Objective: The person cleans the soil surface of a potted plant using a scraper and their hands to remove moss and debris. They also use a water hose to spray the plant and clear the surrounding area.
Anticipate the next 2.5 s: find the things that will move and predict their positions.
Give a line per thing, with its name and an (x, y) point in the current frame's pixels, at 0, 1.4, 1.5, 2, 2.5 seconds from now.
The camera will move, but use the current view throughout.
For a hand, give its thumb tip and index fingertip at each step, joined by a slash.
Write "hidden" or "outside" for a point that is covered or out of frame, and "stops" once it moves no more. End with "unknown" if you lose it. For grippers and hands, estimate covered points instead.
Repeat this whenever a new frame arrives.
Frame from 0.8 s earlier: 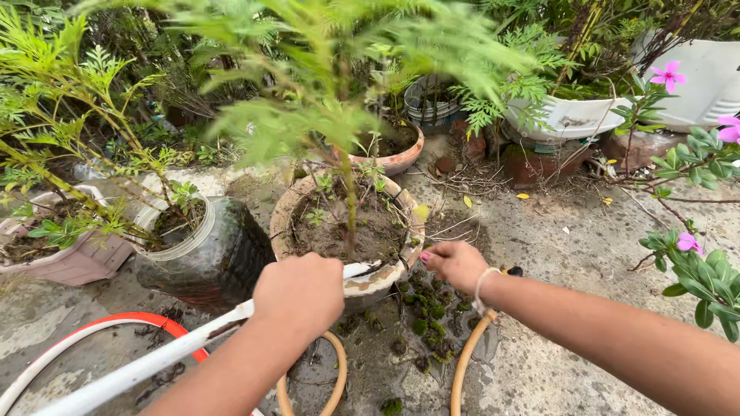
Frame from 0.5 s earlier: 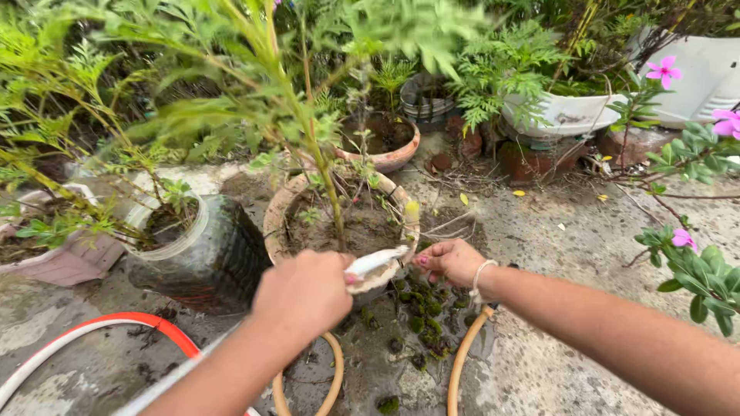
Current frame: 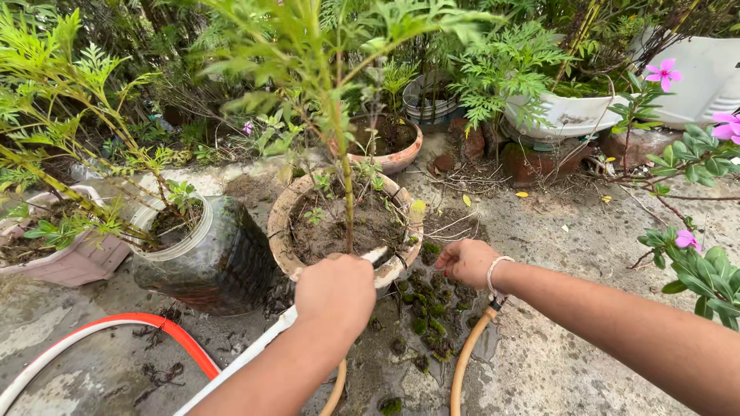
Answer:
long white scraper: (260, 344) (346, 359) (369, 355) hidden hidden
left hand: (353, 283)/(350, 283) (324, 371)/(322, 362) (352, 355)/(353, 344) (419, 217)/(410, 203) (409, 211)/(403, 204)
right hand: (451, 273)/(443, 268) (438, 220)/(443, 211) (444, 212)/(448, 206) (439, 211)/(433, 200) (433, 229)/(433, 207)

